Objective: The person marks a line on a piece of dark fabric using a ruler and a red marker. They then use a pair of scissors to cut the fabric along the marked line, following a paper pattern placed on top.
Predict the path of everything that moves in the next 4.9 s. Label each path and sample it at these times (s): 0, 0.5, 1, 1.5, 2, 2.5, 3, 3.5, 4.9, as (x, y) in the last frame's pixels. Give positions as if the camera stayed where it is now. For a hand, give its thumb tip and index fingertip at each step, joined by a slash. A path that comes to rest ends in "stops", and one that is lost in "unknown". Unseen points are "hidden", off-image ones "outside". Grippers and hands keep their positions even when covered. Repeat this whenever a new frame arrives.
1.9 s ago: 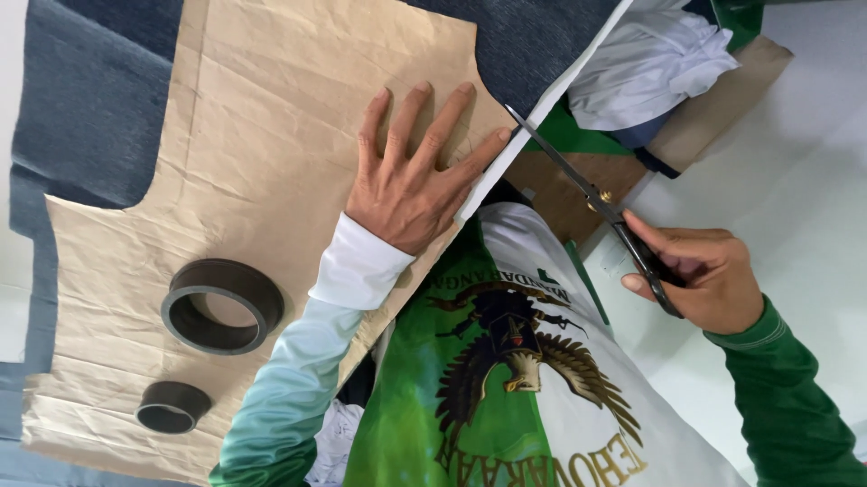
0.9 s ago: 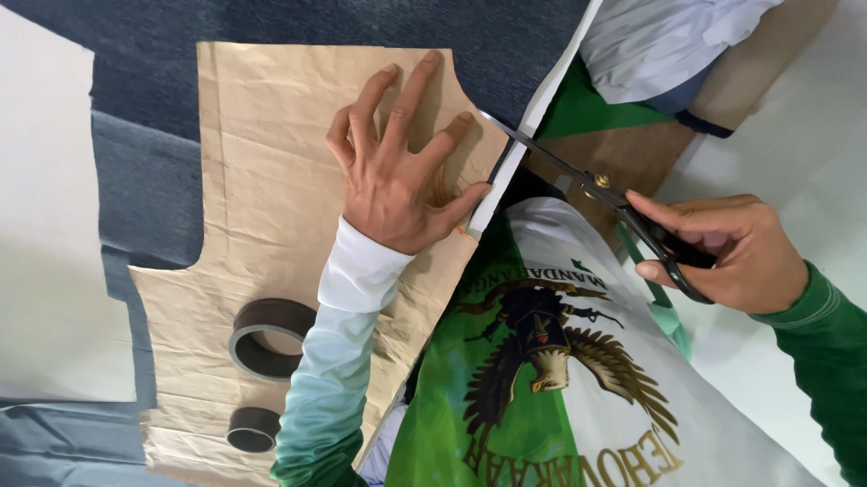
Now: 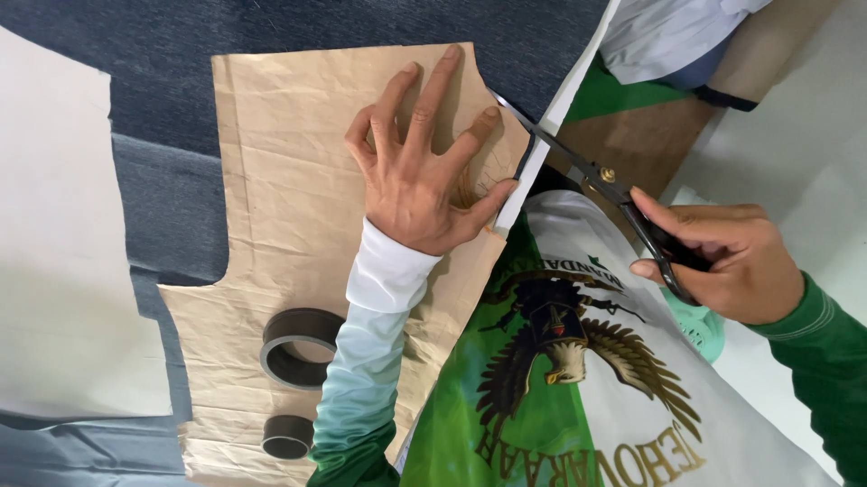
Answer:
black tailor's scissors with gold pivot: (608, 184) (577, 193) (562, 194) (539, 199) (523, 198) (515, 202) (508, 206) (500, 208) (636, 226)
left hand: (521, 179)/(494, 121) (524, 172)/(495, 118) (526, 174)/(478, 87) (523, 173)/(477, 87) (511, 180)/(474, 98) (511, 183)/(478, 103) (477, 209)/(481, 118) (464, 209)/(451, 157) (461, 145)/(465, 102)
right hand: (634, 275)/(635, 191) (590, 275)/(609, 203) (564, 276)/(590, 208) (530, 278)/(560, 216) (508, 278)/(539, 221) (497, 277)/(529, 221) (494, 291)/(517, 224) (481, 293)/(506, 221) (667, 310)/(665, 232)

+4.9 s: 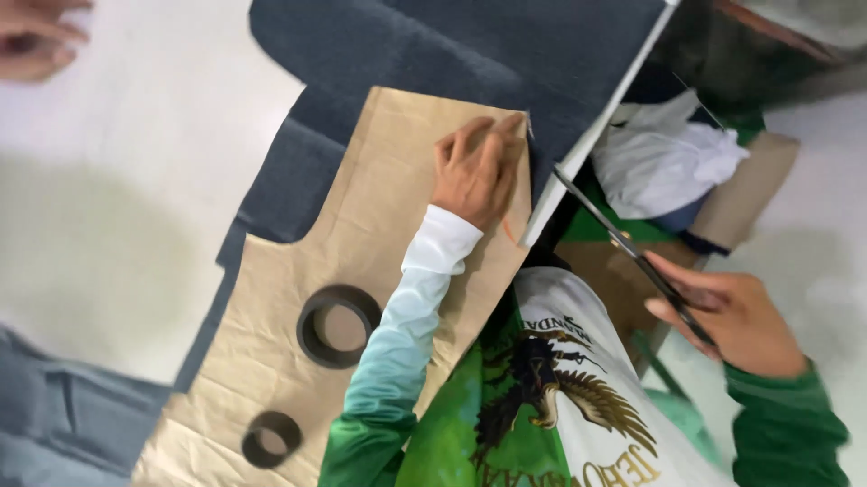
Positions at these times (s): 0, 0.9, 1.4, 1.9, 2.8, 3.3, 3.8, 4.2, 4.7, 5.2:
black tailor's scissors with gold pivot: (626, 243) (666, 170) (667, 138) (656, 103) (636, 104) (634, 102) (621, 101) (618, 100) (604, 101) (589, 101)
left hand: (509, 162)/(518, 133) (518, 162)/(459, 118) (526, 151)/(455, 108) stops
right hand: (651, 309)/(647, 254) (723, 221)/(697, 166) (761, 177)/(704, 131) (751, 117)/(691, 95) (715, 129)/(665, 92) (717, 128)/(664, 88) (695, 126)/(648, 90) (690, 124)/(643, 88) (675, 127)/(628, 90) (657, 126)/(614, 93)

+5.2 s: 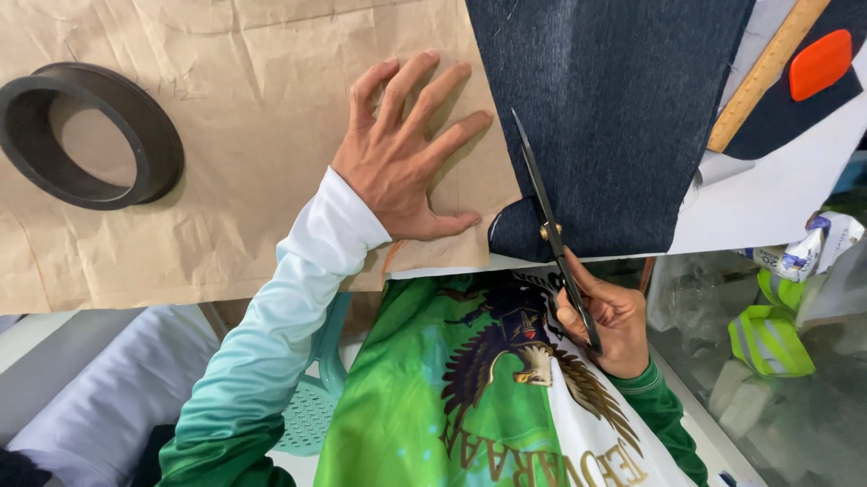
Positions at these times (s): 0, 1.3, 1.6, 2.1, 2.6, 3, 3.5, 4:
black tailor's scissors with gold pivot: (554, 234) (542, 198) (544, 197) (540, 176) (536, 157) (534, 137) (533, 136) (528, 121)
left hand: (477, 218)/(485, 119) (478, 216)/(479, 98) (478, 215)/(479, 96) (481, 215)/(479, 96) (480, 214)/(481, 93) (483, 213)/(483, 88) (482, 201)/(480, 88) (478, 193)/(481, 89)
right hand: (557, 311)/(570, 252) (546, 278)/(561, 219) (545, 277)/(560, 214) (541, 262)/(558, 198) (539, 247)/(556, 181) (539, 230)/(553, 160) (537, 229)/(554, 162) (536, 212)/(547, 146)

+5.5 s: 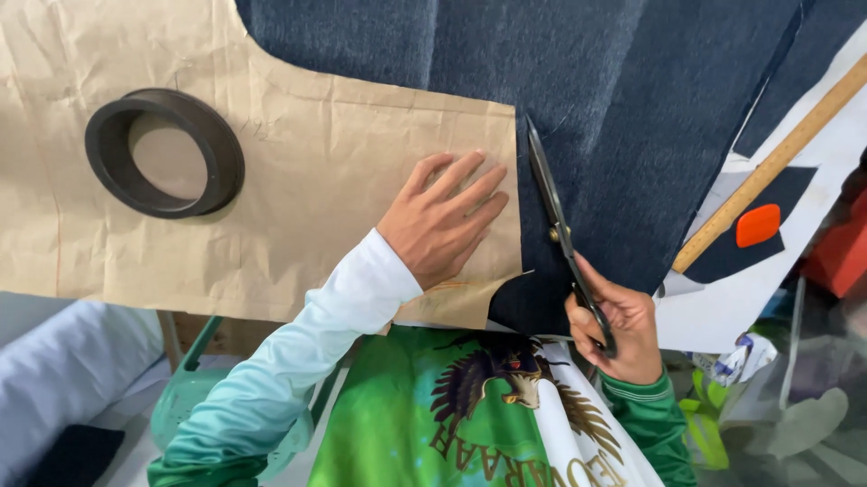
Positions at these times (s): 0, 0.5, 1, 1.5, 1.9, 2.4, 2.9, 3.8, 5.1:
black tailor's scissors with gold pivot: (564, 235) (617, 212) (652, 165) (666, 123) (656, 126) (654, 132) (652, 133) (625, 135) (602, 127)
left hand: (485, 231)/(506, 199) (480, 210)/(498, 149) (494, 209)/(500, 148) (501, 214)/(505, 148) (503, 215)/(507, 150) (503, 213)/(506, 149) (502, 212)/(505, 149) (496, 211)/(504, 147) (453, 168)/(423, 114)
right hand: (572, 316)/(575, 262) (659, 290)/(645, 223) (721, 223)/(680, 168) (754, 168)/(699, 116) (740, 168)/(686, 118) (736, 179)/(684, 125) (729, 184)/(680, 125) (698, 190)/(657, 126) (675, 183)/(631, 121)

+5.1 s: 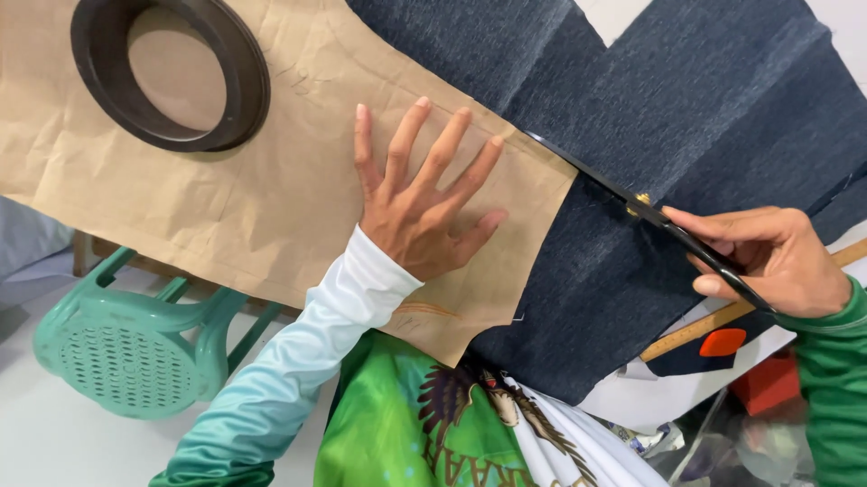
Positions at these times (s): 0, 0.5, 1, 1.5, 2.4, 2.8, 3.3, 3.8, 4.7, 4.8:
black tailor's scissors with gold pivot: (642, 208) (632, 202) (618, 196) (595, 185) (566, 163) (556, 158) (559, 159) (539, 161) (528, 152) (524, 147)
left hand: (508, 211)/(499, 142) (510, 211)/(506, 148) (502, 211)/(501, 150) (501, 213)/(499, 149) (500, 214)/(495, 152) (498, 212)/(487, 151) (407, 139)/(373, 74) (408, 144)/(384, 69) (398, 136)/(383, 68) (398, 135)/(384, 67)
right hand: (689, 289)/(671, 213) (675, 281)/(660, 206) (661, 276)/(648, 199) (635, 266)/(624, 188) (603, 245)/(595, 165) (596, 244)/(585, 163) (603, 242)/(586, 167) (578, 245)/(570, 165) (556, 235)/(554, 156) (548, 233)/(549, 153)

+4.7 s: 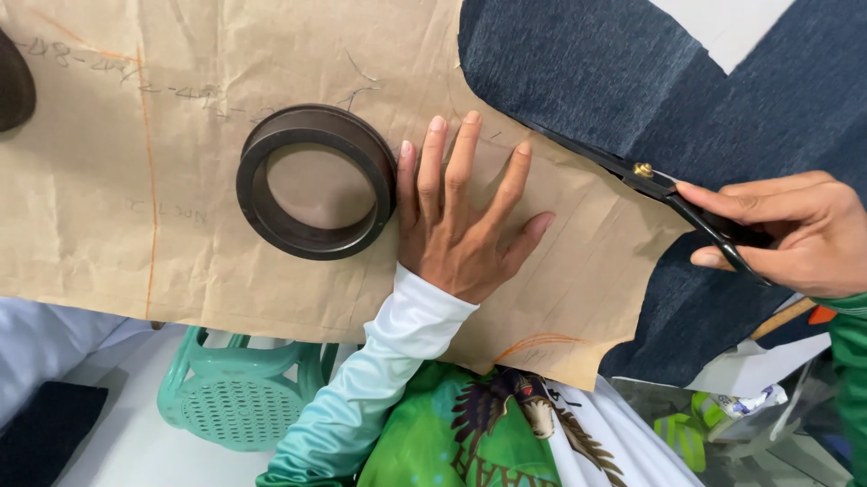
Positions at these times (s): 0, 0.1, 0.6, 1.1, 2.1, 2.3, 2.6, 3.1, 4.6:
black tailor's scissors with gold pivot: (646, 180) (646, 178) (631, 178) (620, 179) (594, 198) (584, 197) (579, 201) (554, 212) (492, 213)
left hand: (552, 213)/(523, 146) (552, 211)/(523, 145) (553, 209)/(522, 145) (492, 187)/(495, 158) (432, 140)/(448, 33) (434, 131)/(450, 30) (439, 102)/(453, 22) (460, 80)/outside (464, 72)/outside
right hand: (692, 259)/(679, 183) (688, 261)/(678, 183) (672, 264)/(670, 186) (658, 262)/(656, 188) (604, 278)/(622, 212) (593, 279)/(613, 215) (588, 273)/(606, 224) (552, 278)/(576, 239) (453, 286)/(502, 245)

